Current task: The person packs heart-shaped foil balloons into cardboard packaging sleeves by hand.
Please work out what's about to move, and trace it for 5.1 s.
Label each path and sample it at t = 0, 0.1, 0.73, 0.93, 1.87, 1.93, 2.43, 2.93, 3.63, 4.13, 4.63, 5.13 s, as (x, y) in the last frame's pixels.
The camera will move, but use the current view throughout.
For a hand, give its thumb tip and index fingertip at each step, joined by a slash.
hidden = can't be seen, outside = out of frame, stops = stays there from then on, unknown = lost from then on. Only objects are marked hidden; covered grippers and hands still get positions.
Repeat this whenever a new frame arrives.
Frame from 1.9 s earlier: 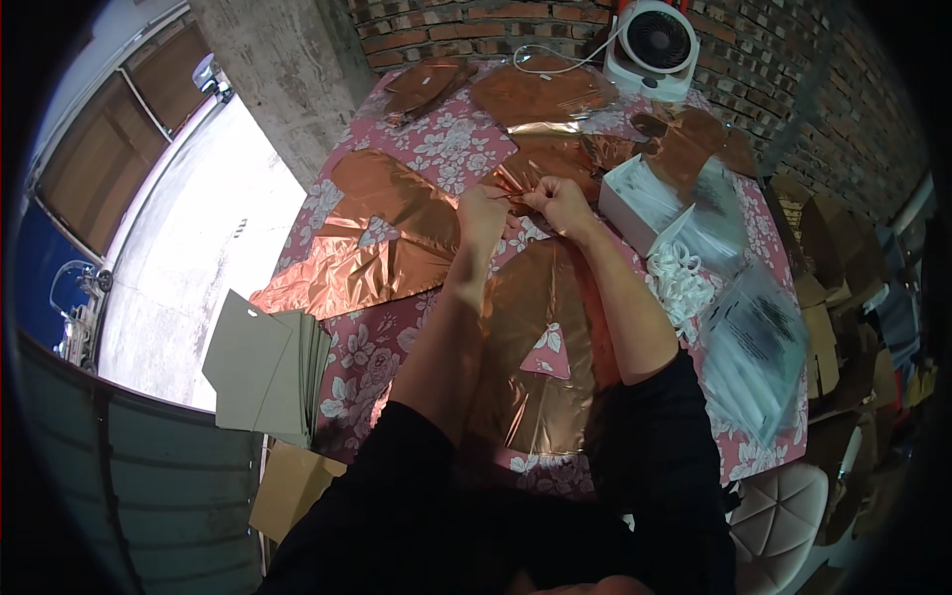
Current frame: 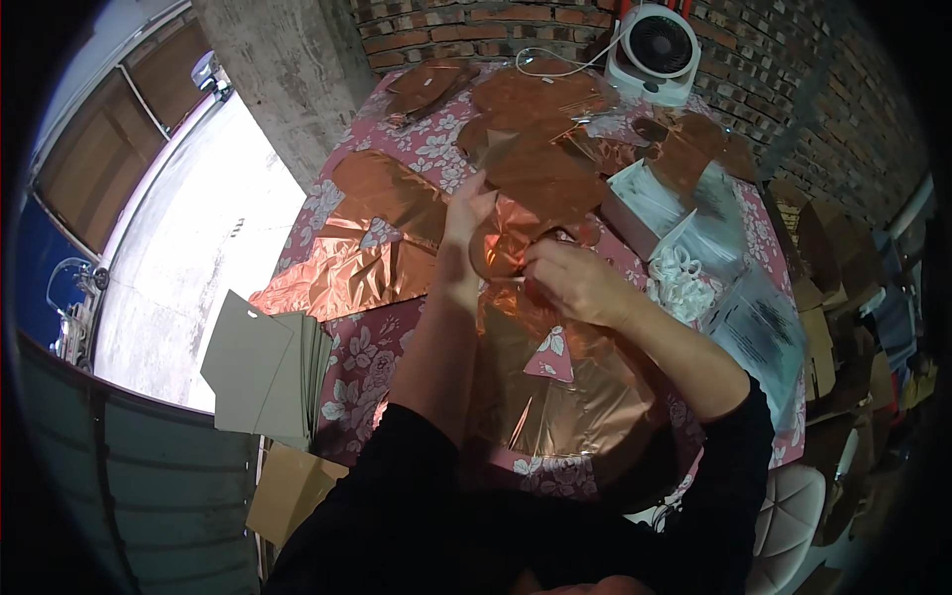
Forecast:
copper foil letter balloon: (535, 198) (534, 204) (549, 234) (534, 231) (477, 205) (474, 207) (474, 212) (488, 204) (633, 253) (792, 385) (841, 420) (676, 415)
left hand: (474, 170)/(506, 179) (474, 178)/(494, 175) (510, 197)/(531, 197) (481, 194)/(492, 187) (427, 185)/(440, 172) (421, 187)/(432, 176) (430, 188)/(433, 171) (449, 181)/(455, 160) (609, 194)/(615, 178) (543, 291)/(542, 287) (576, 297)/(591, 257) (388, 554)/(537, 539)
right hand: (540, 281)/(537, 269) (531, 302)/(525, 291) (585, 150)/(573, 151) (560, 139)/(552, 136) (583, 121)/(571, 117) (573, 118)/(553, 117) (534, 172)/(547, 153) (541, 133)/(536, 157) (699, 90)/(690, 95) (898, 258)/(887, 224) (912, 380)/(905, 368) (749, 276)/(737, 262)

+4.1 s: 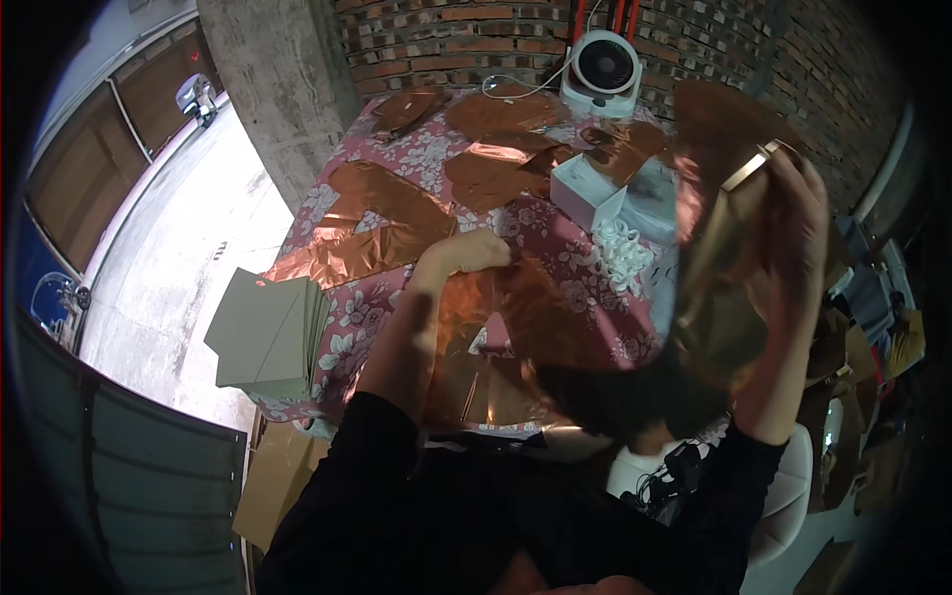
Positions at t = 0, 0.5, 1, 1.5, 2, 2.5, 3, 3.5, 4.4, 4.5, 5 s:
copper foil letter balloon: (714, 283) (755, 279) (611, 309) (514, 334) (494, 355) (479, 360) (479, 360) (478, 353) (469, 338) (467, 339) (481, 351)
left hand: (505, 264)/(505, 264) (535, 271)/(545, 237) (377, 434)/(512, 436) (449, 417)/(450, 424) (410, 408)/(421, 401) (389, 407)/(401, 397) (413, 436)/(409, 368) (458, 428)/(475, 392) (441, 389)/(447, 357) (444, 393)/(450, 360) (464, 416)/(480, 390)
right hand: (779, 158)/(764, 139) (815, 228)/(801, 221) (639, 189)/(629, 183) (552, 218)/(546, 222) (616, 336)/(618, 308) (589, 402)/(597, 363) (590, 407)/(598, 368) unknown

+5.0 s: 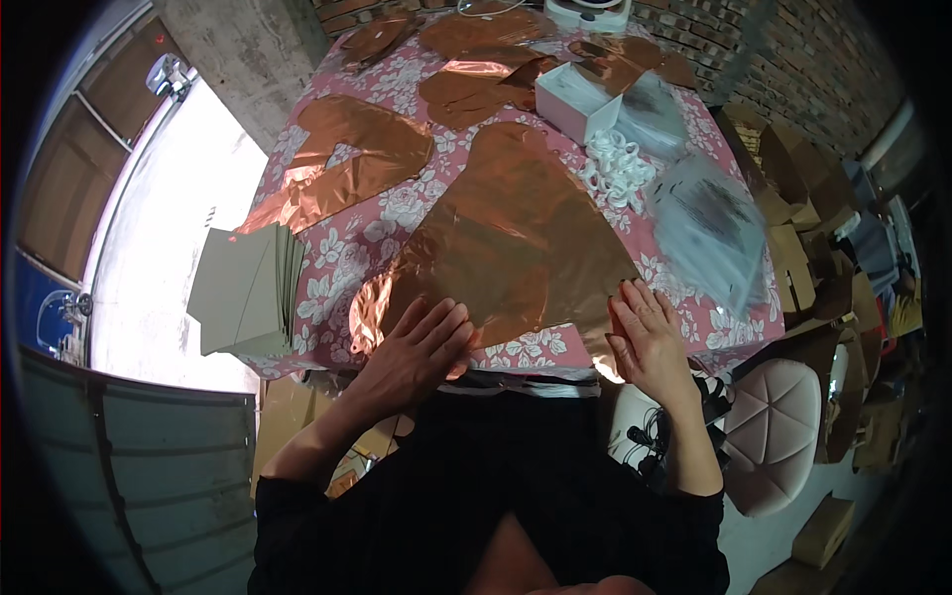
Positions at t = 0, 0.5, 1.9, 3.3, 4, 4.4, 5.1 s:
copper foil letter balloon: (467, 283) (465, 287) (464, 300) (474, 305) (469, 305) (464, 315) (473, 314)
left hand: (454, 356)/(469, 327) (439, 368)/(458, 338) (443, 389)/(460, 352) (438, 407)/(460, 343) (421, 320)/(435, 288) (395, 333)/(406, 295) (394, 332)/(407, 298)

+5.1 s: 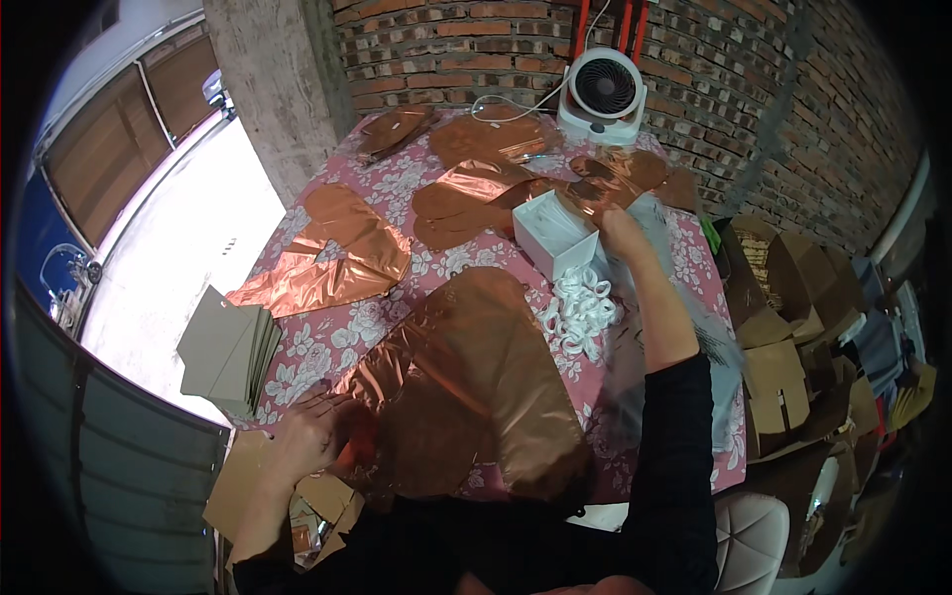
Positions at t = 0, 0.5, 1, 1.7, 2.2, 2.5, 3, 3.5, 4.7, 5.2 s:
copper foil letter balloon: (614, 180) (613, 180) (611, 180) (598, 192) (599, 183) (610, 161) (505, 320) (480, 345) (364, 492) (347, 436)
left hand: (339, 431)/(353, 405) (341, 436)/(356, 408) (342, 435)/(352, 408) (340, 428)/(350, 407) (334, 431)/(345, 408) (348, 419)/(359, 398) (405, 305)/(443, 328) (492, 251)/(529, 298) (398, 423)/(445, 366) (325, 401)/(365, 344)
right hand: (598, 230)/(593, 225) (604, 236)/(605, 234) (596, 217)/(597, 215) (611, 202)/(615, 213) (628, 150)/(625, 153) (647, 120)/(640, 112) (560, 268)/(553, 264) (495, 412)/(493, 411) (421, 541)/(401, 535) (486, 393)/(443, 389)

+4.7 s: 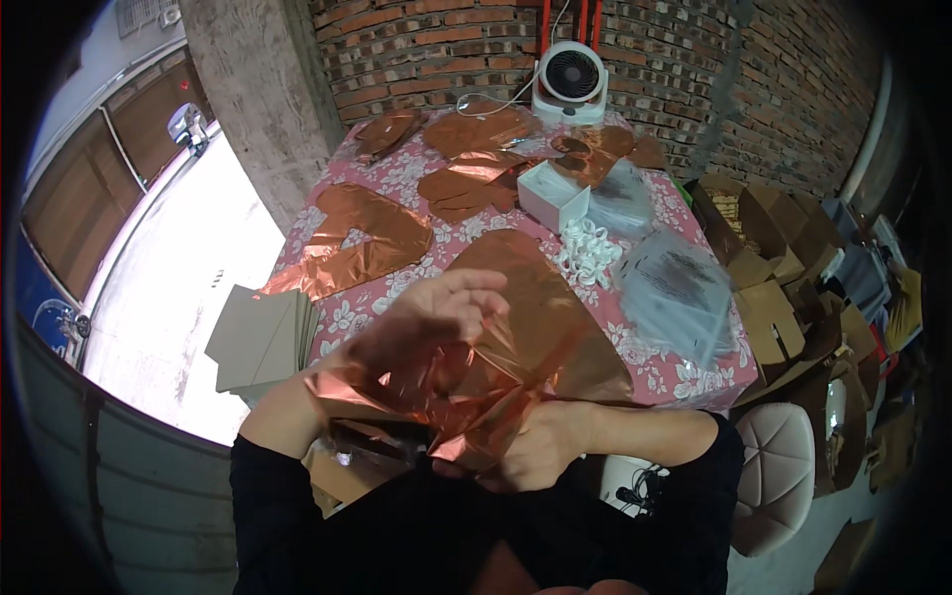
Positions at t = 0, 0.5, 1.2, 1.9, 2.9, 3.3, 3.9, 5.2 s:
copper foil letter balloon: (454, 402) (432, 352) (462, 333) (482, 336) (475, 339) (477, 340) (479, 344) (477, 334)
left hand: (477, 327)/(498, 287) (419, 309)/(443, 262) (427, 310)/(451, 260) (420, 407)/(427, 399) (393, 367)/(400, 362) (405, 370)/(407, 371) (404, 376)/(402, 379) (483, 426)/(485, 398)
right hand: (497, 469)/(477, 469) (533, 307)/(492, 319) (496, 233)/(490, 243) (536, 235)/(532, 245) (619, 276)/(608, 284) (637, 306)/(623, 311) (614, 330)/(601, 332) (605, 349)/(593, 347)

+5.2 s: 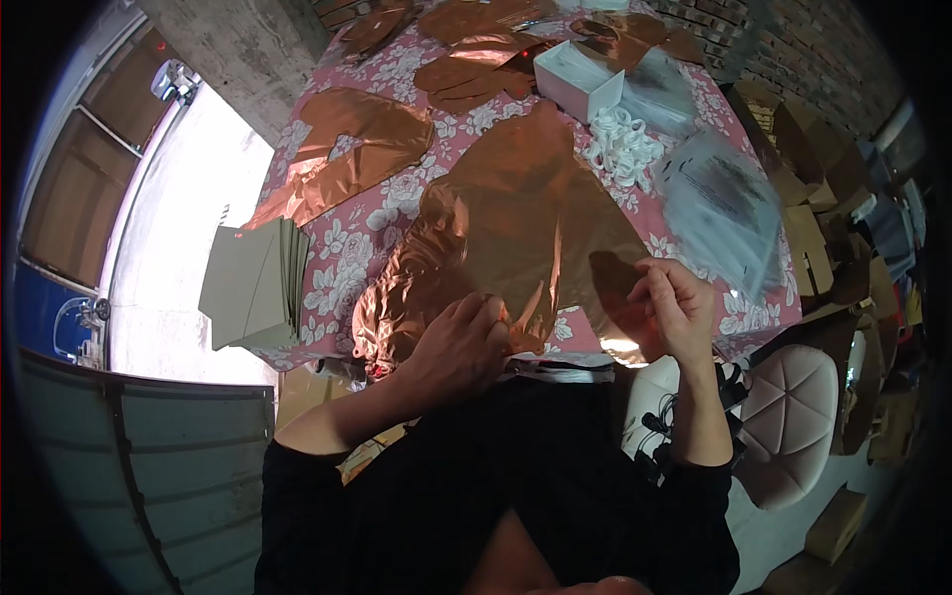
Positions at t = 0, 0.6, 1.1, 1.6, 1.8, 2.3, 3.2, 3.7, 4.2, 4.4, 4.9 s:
copper foil letter balloon: (495, 245) (496, 246) (496, 246) (495, 244) (493, 245) (492, 241) (473, 261) (476, 260) (470, 259) stops
left hand: (504, 356)/(506, 325) (501, 356)/(499, 341) (520, 365)/(518, 291) (504, 353)/(509, 287) (501, 353)/(511, 286) (502, 351)/(504, 283) (402, 363)/(416, 370) (398, 355)/(403, 357) (374, 357)/(366, 383) (372, 357)/(361, 383) (397, 312)/(385, 290)
right hand: (651, 272)/(636, 266) (652, 274)/(636, 269) (650, 271)/(633, 268) (635, 268)/(620, 267) (600, 263)/(590, 260) (495, 323)/(506, 242) unknown

